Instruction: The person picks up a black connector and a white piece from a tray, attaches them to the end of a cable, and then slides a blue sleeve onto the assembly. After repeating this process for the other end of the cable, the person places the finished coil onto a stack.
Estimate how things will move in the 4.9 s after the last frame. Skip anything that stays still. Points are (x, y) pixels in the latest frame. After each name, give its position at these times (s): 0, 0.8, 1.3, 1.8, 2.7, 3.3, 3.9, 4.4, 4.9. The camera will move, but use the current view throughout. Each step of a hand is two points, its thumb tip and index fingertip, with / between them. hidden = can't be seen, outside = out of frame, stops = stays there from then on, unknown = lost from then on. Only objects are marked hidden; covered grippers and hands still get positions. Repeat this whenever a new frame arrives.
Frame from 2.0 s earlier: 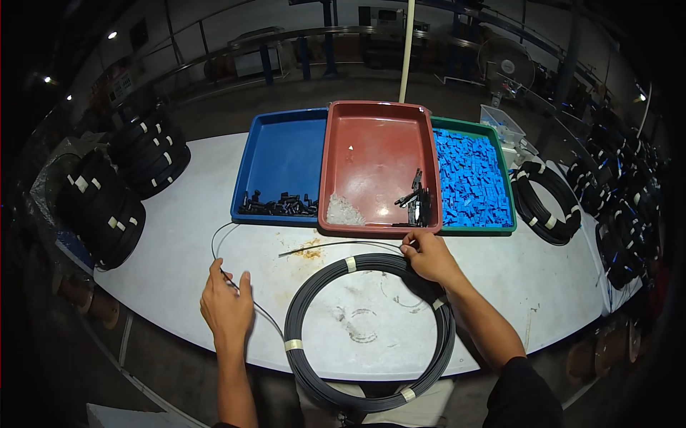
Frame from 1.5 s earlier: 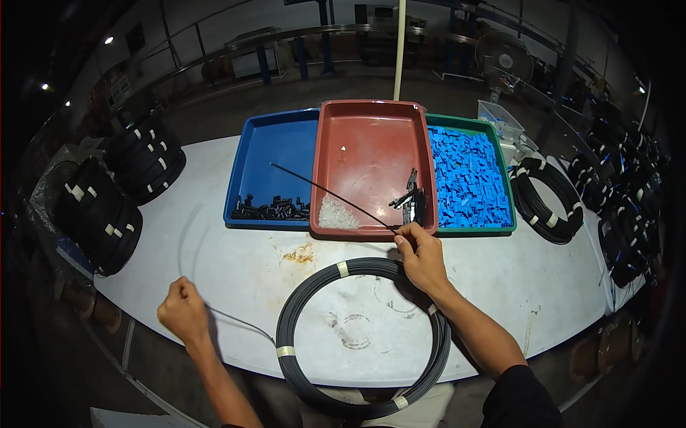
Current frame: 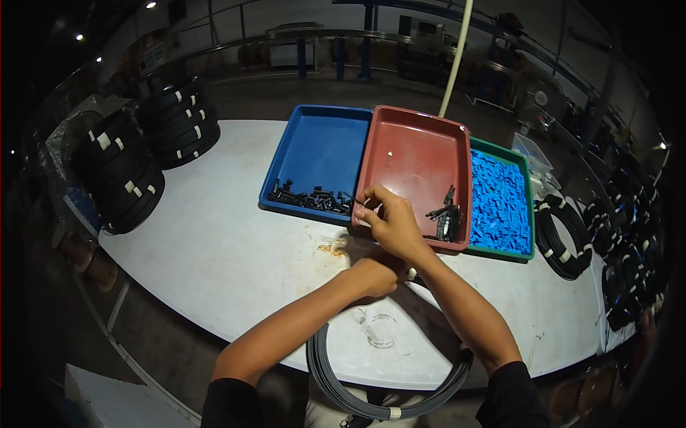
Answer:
taped black cable coil: (389, 342) (375, 312) (376, 312) (379, 315) (398, 342) (407, 332) (387, 337) (376, 321) (372, 305)
small black connector boot: hidden hidden hidden hidden (418, 234) (417, 256) (343, 215) hidden hidden
left hand: (391, 276)/(399, 269) (329, 236)/(335, 234) (324, 191)/(327, 185) (330, 195)/(331, 189) (420, 242)/(421, 228) (418, 261)/(418, 251) (347, 219)/(345, 211) (282, 186)/(284, 181) (303, 189)/(308, 184)
right hand: (358, 211)/(365, 205) (360, 222)/(361, 220) (356, 230)/(356, 226) (355, 233)/(356, 230) (449, 249)/(448, 246) (443, 263)/(442, 261) (405, 244)/(405, 239) (349, 239)/(347, 231) (347, 241)/(345, 233)

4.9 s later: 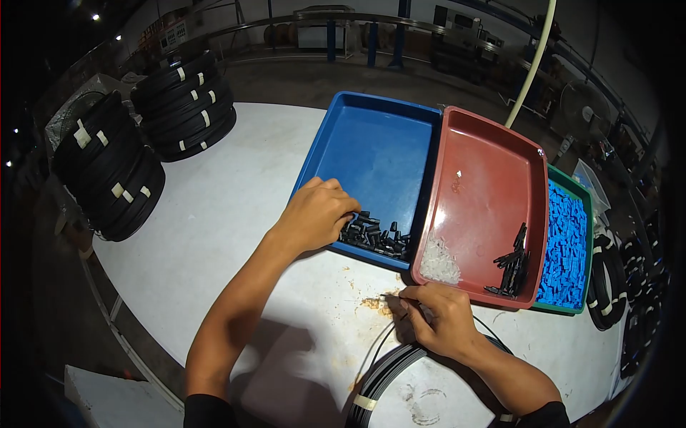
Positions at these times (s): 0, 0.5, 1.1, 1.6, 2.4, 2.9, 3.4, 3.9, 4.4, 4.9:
taped black cable coil: (431, 396) (432, 396) (432, 394) (432, 393) (432, 397) (442, 420) (467, 419) (478, 417) stops
small black connector boot: hidden hidden hidden hidden (331, 203) (451, 262) (504, 303) (504, 324) (503, 330) (509, 343)
left hand: (346, 217)/(353, 210) (298, 209)/(305, 206) (316, 210)/(322, 207) (325, 207)/(331, 203) (331, 208)/(330, 201) (451, 272)/(448, 261) (500, 312)/(501, 300) (500, 328)/(506, 318) (498, 335)/(504, 325) (504, 349)/(511, 338)
right hand: (406, 305)/(405, 295) (405, 308)/(404, 298) (405, 308)/(402, 299) (405, 308)/(402, 299) (404, 310)/(402, 301) (470, 319)/(467, 311) (536, 315)/(534, 313) (526, 336)/(525, 335) (524, 337)/(525, 335) (514, 345)/(519, 340)

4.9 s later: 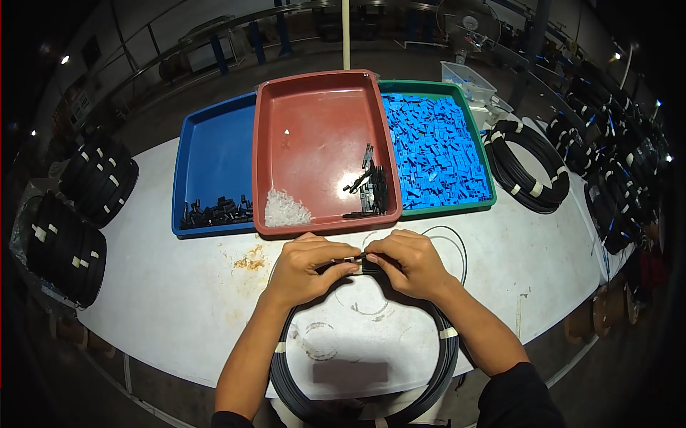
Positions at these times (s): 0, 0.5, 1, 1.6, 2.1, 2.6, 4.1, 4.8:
taped black cable coil: (364, 346) (364, 347) (367, 347) (369, 340) (367, 313) (364, 311) (364, 350) (360, 348)
black connector body: hidden hidden hidden hidden hidden (366, 169) (334, 242) (335, 263)
left hand: (355, 266)/(355, 253) (356, 268)/(355, 260) (358, 271)/(355, 265) (342, 213)/(346, 205) (363, 160)/(370, 154) (352, 180)/(364, 174) (346, 246)/(346, 233) (347, 265)/(347, 253)
right hand: (371, 260)/(372, 253) (366, 269)/(362, 254) (367, 272)/(364, 260) (371, 264)/(366, 258) (374, 261)/(368, 254) (373, 265)/(367, 256) (374, 260)/(369, 251) (369, 272)/(362, 263)

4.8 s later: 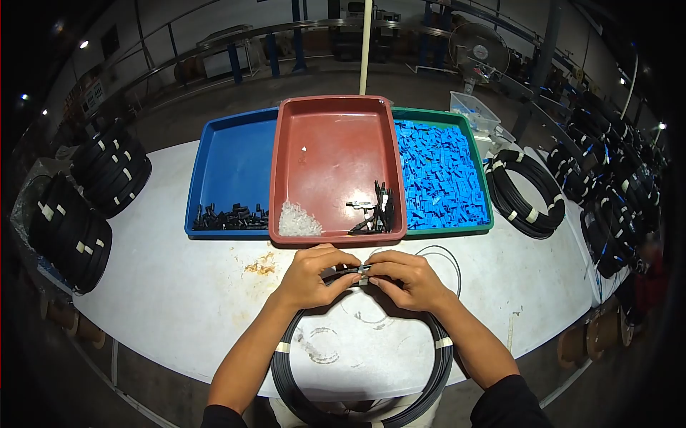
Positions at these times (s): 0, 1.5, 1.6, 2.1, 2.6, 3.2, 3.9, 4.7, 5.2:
black connector body: (345, 272) (350, 261) (347, 260) (351, 266) (356, 271) (358, 271) (351, 271) (349, 273) (367, 271)
left hand: (356, 274)/(357, 263) (352, 272)/(356, 253) (352, 270)/(352, 248) (353, 272)/(353, 252) (357, 278)/(361, 261) (358, 281)/(362, 265) (360, 276)/(359, 265) (364, 278)/(361, 268) (360, 280)/(362, 270)

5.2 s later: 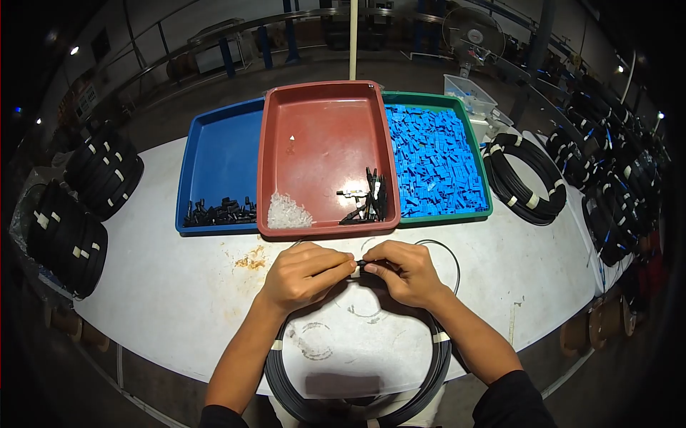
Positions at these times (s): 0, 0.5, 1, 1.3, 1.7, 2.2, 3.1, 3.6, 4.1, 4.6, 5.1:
left hand: (350, 273)/(351, 262) (352, 272)/(352, 269) (353, 271)/(353, 264) (353, 272)/(354, 265) (353, 278)/(357, 271) (354, 278)/(353, 276) (352, 280)/(359, 273) (355, 277)/(357, 272) (351, 280)/(356, 272) (351, 278)/(354, 270) (341, 261)/(338, 244)
right hand: (370, 267)/(370, 259) (372, 276)/(369, 271) (369, 276)/(371, 268) (368, 280)/(370, 269) (367, 282)/(367, 273) (367, 278)/(369, 270) (369, 278)/(371, 271) (369, 271)/(366, 266) (366, 276)/(371, 271) (362, 274)/(366, 266) (372, 268)/(369, 255)

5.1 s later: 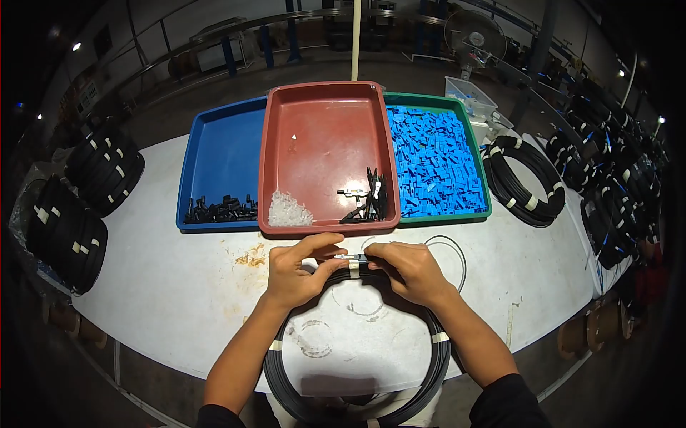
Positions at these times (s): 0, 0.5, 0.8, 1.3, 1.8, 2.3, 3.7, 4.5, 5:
taped black cable coil: (358, 349) (357, 348) (358, 348) (355, 349) (357, 348) (350, 335) (353, 339) (359, 346) (357, 344)
black connector body: (353, 258) (348, 257) (346, 260) (347, 265) (351, 263) (350, 263) (350, 263) (361, 247) (359, 247)
small translucent white cap: hidden hidden hidden hidden hidden hidden (311, 196) (345, 245) (347, 247)
left hand: (341, 259)/(338, 242) (338, 257)/(332, 250) (337, 258)/(324, 250) (347, 270)/(339, 259) (254, 198)/(253, 191) (293, 197)/(303, 191) (313, 202)/(312, 195) (341, 247)/(341, 240) (342, 252)/(341, 246)
right hand: (372, 266)/(369, 253) (368, 276)/(355, 256) (371, 275)/(351, 257) (373, 275)/(354, 260) (372, 272)/(358, 260) (377, 270)/(357, 259) (374, 270)/(359, 259) (378, 254)/(371, 243) (379, 256)/(371, 245)

